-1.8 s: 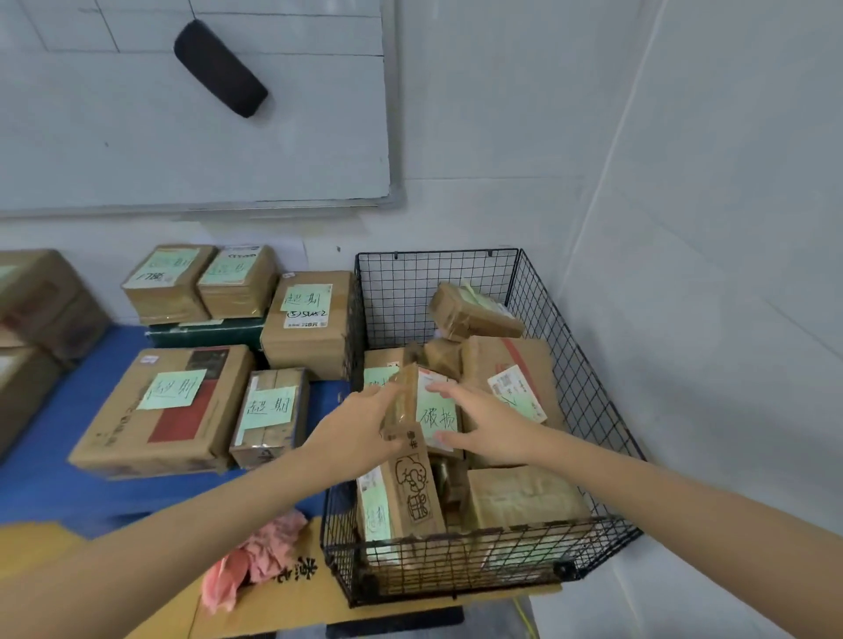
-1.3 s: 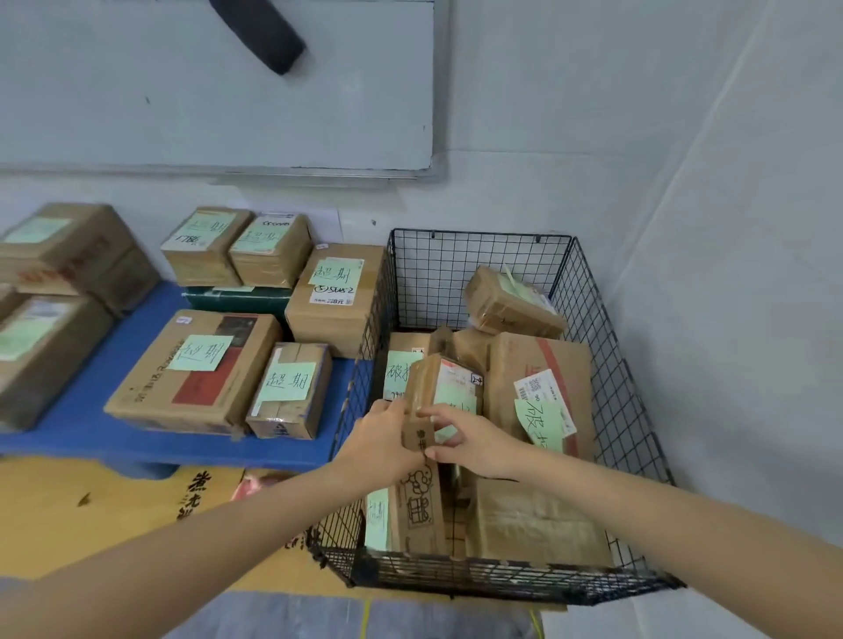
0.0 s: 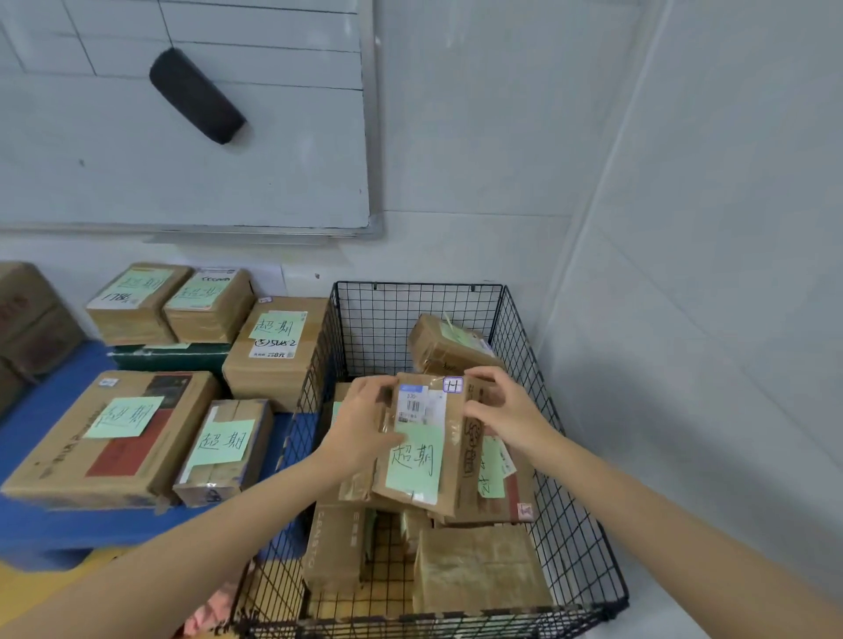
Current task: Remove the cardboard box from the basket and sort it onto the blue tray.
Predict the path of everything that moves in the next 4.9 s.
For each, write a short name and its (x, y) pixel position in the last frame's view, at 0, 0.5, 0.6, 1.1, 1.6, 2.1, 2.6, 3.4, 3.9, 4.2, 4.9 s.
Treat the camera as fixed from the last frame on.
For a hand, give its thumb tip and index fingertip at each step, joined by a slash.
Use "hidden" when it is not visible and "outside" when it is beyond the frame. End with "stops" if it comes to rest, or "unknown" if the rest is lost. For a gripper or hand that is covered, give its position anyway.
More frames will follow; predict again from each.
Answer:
cardboard box with cartoon print and green note: (424, 441) (429, 349) (424, 336) (311, 315) outside outside outside (198, 298) (266, 309) stops
left hand: (405, 436)/(401, 382) (405, 367)/(382, 303) (399, 358)/(376, 289) (274, 364)/(236, 305) outside outside outside (116, 314)/(107, 267) (129, 315)/(127, 271) stops
right hand: (455, 406)/(461, 373) (470, 310)/(486, 284) (468, 294)/(480, 271) (344, 296)/(349, 231) outside/(44, 353) outside outside (219, 320)/(225, 294) (277, 312)/(296, 298) (279, 307)/(302, 296) (218, 312)/(260, 290)

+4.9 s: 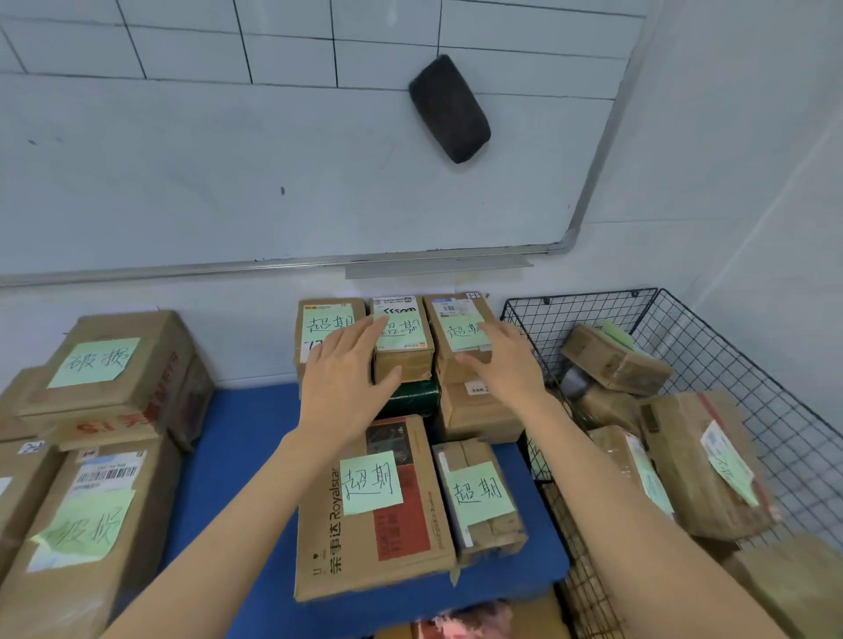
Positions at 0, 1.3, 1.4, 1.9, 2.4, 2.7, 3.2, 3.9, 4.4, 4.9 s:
flat cardboard box with red stripe: (709, 462) (709, 462) (709, 462) (732, 464) (707, 464) (704, 463) (704, 450) (783, 311) (782, 244) (761, 250)
left hand: (396, 364)/(382, 316) (784, 445)/(741, 378) (777, 446)/(735, 381) (720, 420)/(678, 374) (687, 435)/(662, 402) (673, 437)/(651, 403) (679, 432)/(654, 397) (733, 335)/(725, 297) (745, 292)/(689, 266) (727, 326)/(649, 321)
right hand: (456, 352)/(480, 321) (796, 469)/(797, 402) (784, 473)/(783, 403) (738, 461)/(736, 403) (701, 438)/(699, 393) (690, 426)/(691, 381) (698, 414)/(703, 367) (777, 292)/(806, 219) (815, 254)/outside (836, 286)/outside

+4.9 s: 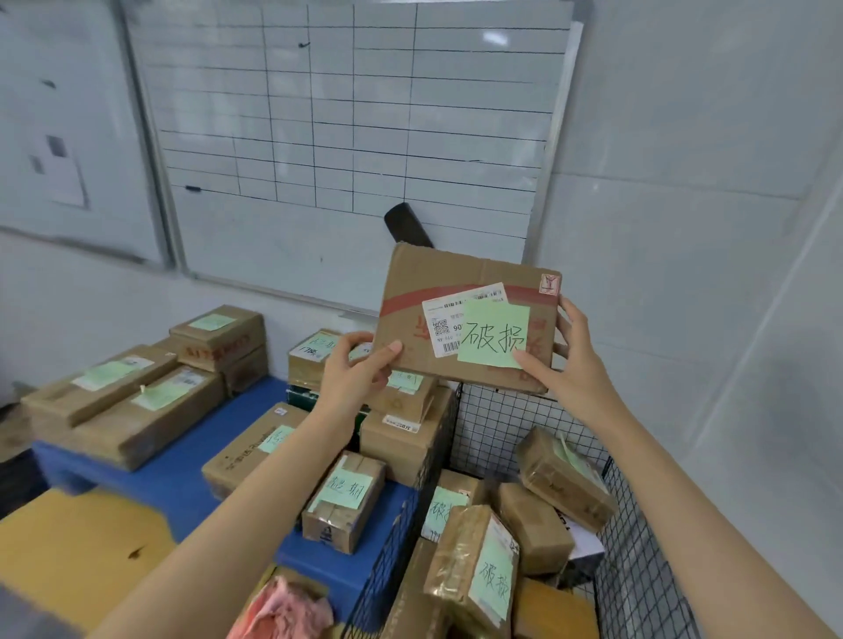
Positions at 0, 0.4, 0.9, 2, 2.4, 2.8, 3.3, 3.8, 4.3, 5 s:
flat cardboard box with red stripe: (468, 319) (339, 314) (7, 265) outside outside (71, 290) (129, 304) (143, 307) (144, 311) (122, 303)
left hand: (400, 344)/(381, 338) (262, 357)/(249, 345) outside outside outside (55, 307)/(53, 300) (114, 310)/(118, 308) (127, 313)/(133, 311) (131, 313)/(137, 314) (124, 306)/(134, 290)
right hand: (511, 354)/(553, 292) (389, 362)/(432, 273) (140, 304)/(198, 210) outside/(15, 237) (45, 295)/(82, 264) (133, 305)/(160, 284) (172, 326)/(198, 309) (172, 333)/(199, 316) (169, 333)/(197, 315) (164, 325)/(191, 307)

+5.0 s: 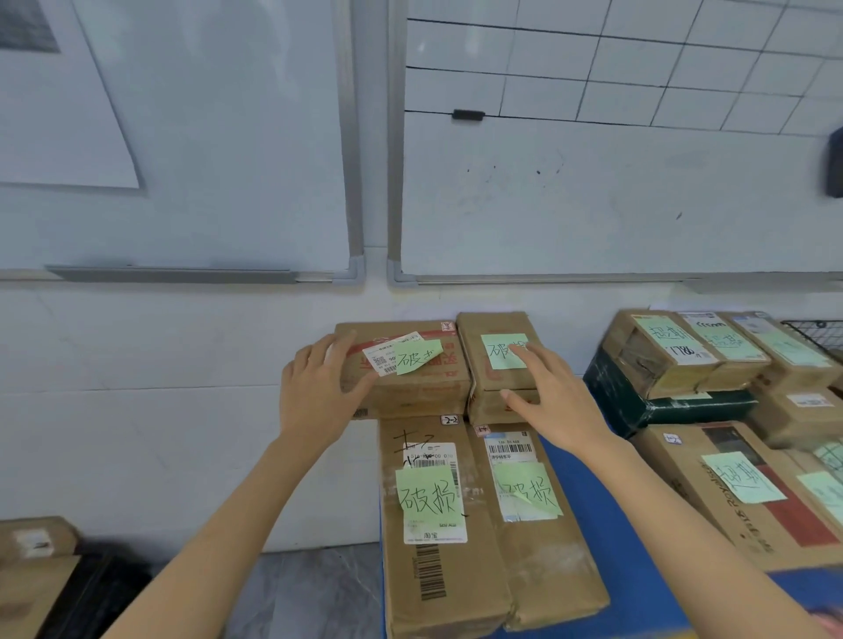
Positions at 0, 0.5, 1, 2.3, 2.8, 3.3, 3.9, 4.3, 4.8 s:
left hand: (371, 371)/(348, 335) (592, 381)/(563, 334) outside outside outside outside outside outside outside
right hand: (503, 386)/(513, 341) (676, 405)/(696, 349) outside outside outside outside outside outside outside

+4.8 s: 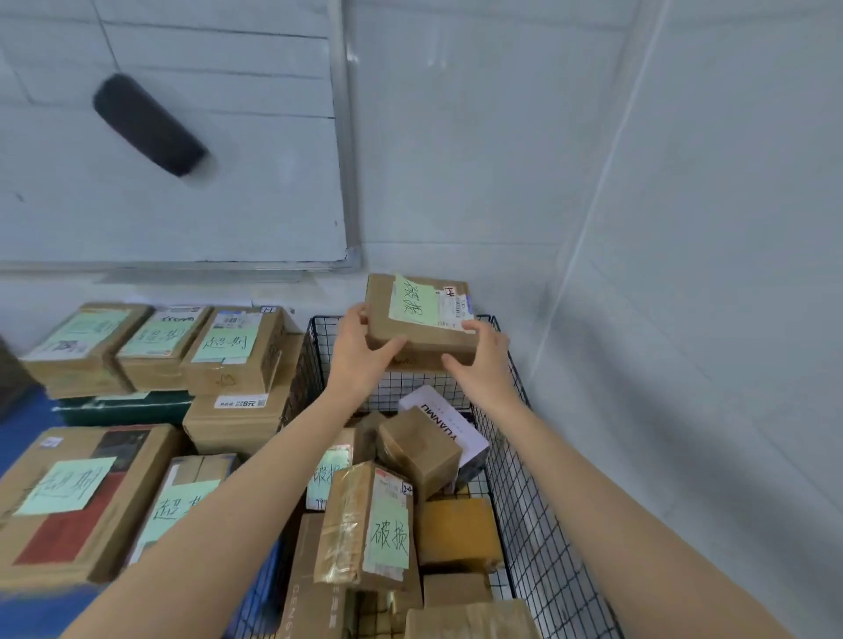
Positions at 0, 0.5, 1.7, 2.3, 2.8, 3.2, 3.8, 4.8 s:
small cardboard box marked 1-4: (420, 320) (414, 250) (384, 225) (354, 223) (312, 190) (208, 222) outside outside
left hand: (403, 335)/(372, 303) (388, 286)/(343, 254) (345, 286)/(286, 241) (334, 297)/(268, 234) (298, 295)/(215, 229) (191, 346)/(79, 286) unknown
right hand: (445, 357)/(462, 322) (442, 282)/(488, 229) (439, 223)/(466, 158) (410, 179)/(447, 116) (367, 205)/(403, 125) (243, 264)/(279, 166) outside outside

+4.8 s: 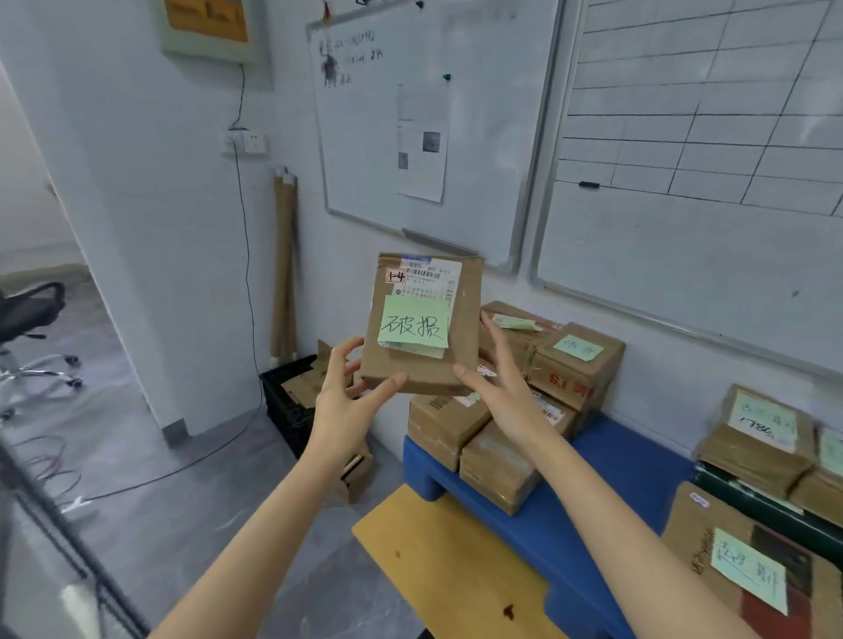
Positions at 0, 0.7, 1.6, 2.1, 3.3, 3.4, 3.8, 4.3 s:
small cardboard box marked 1-4: (423, 323) (462, 326) (472, 355) (472, 355) hidden hidden hidden hidden
left hand: (405, 374)/(369, 336) (426, 336)/(420, 314) (426, 332)/(437, 321) (432, 337)/(441, 316) outside outside outside outside
right hand: (454, 364)/(482, 312) (480, 343)/(504, 322) (475, 368)/(508, 358) (469, 375)/(495, 358) outside outside unknown

